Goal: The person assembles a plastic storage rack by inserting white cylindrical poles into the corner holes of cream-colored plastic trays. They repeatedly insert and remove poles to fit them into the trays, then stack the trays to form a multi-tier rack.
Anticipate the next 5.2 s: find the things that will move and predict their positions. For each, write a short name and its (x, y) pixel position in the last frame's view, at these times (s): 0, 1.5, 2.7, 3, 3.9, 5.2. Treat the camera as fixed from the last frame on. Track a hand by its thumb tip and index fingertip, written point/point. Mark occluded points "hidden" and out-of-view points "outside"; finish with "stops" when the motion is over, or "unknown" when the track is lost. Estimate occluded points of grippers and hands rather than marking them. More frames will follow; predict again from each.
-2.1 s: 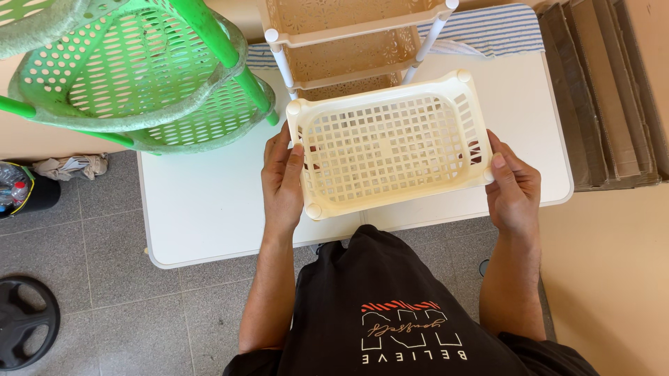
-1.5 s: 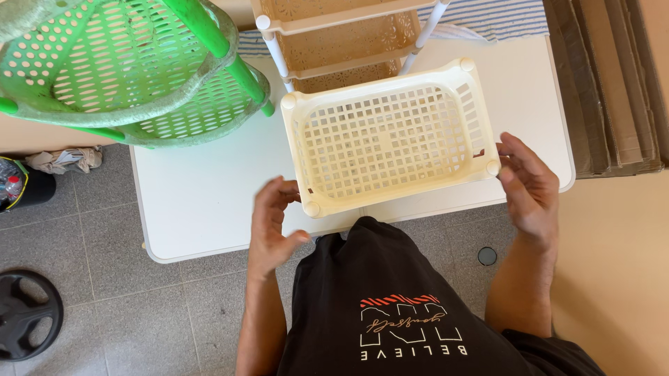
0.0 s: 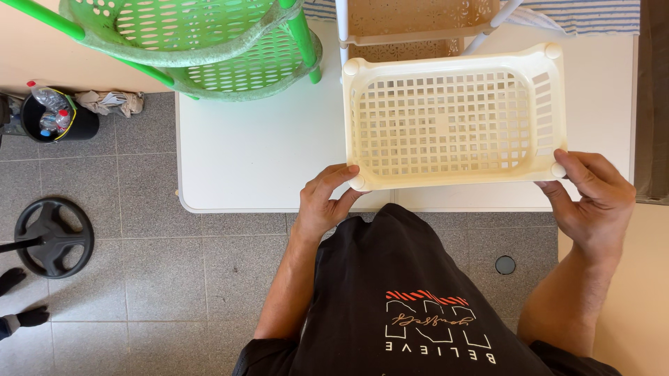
left hand: (368, 188)/(355, 167) (350, 171)/(347, 149) (369, 87)/(354, 49) (376, 92)/(354, 50) (336, 62)/(359, 52) (346, 81)/(360, 64)
right hand: (536, 179)/(556, 155) (571, 169)/(565, 142) (542, 73)/(549, 42) (534, 74)/(549, 42) (535, 76)/(548, 47) (531, 78)/(548, 48)

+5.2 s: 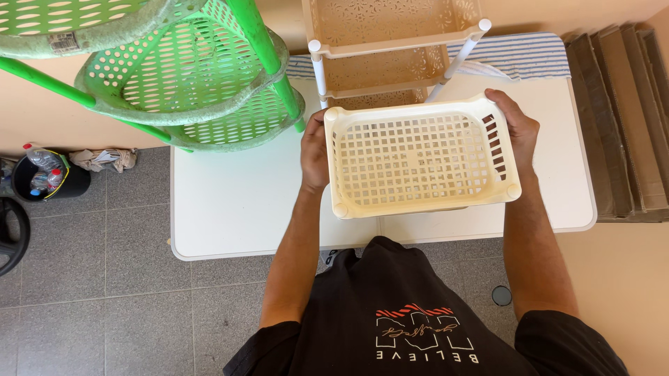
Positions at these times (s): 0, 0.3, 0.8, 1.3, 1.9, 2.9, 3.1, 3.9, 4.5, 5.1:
cream plastic tiered rack: (418, 160) (419, 159) (416, 159) (415, 156) (444, 157) (512, 160) (566, 150) (550, 44) (554, 42) (545, 43)
left hand: (322, 129)/(334, 114) (319, 108)/(343, 110) (311, 112)/(338, 108) (320, 189)/(320, 168) (335, 178)/(350, 156) (402, 175)/(399, 139) (461, 155)/(450, 126) (492, 43)/(488, 25) (480, 55)/(465, 39) (317, 211)/(315, 206)
right hand: (480, 118)/(489, 95) (479, 117)/(487, 94) (482, 120)/(500, 92) (475, 174)/(461, 162) (519, 179)/(496, 162) (580, 198)/(577, 182) (640, 193)/(626, 173) (617, 62)/(606, 52) (620, 62)/(604, 55) (441, 190)/(438, 187)

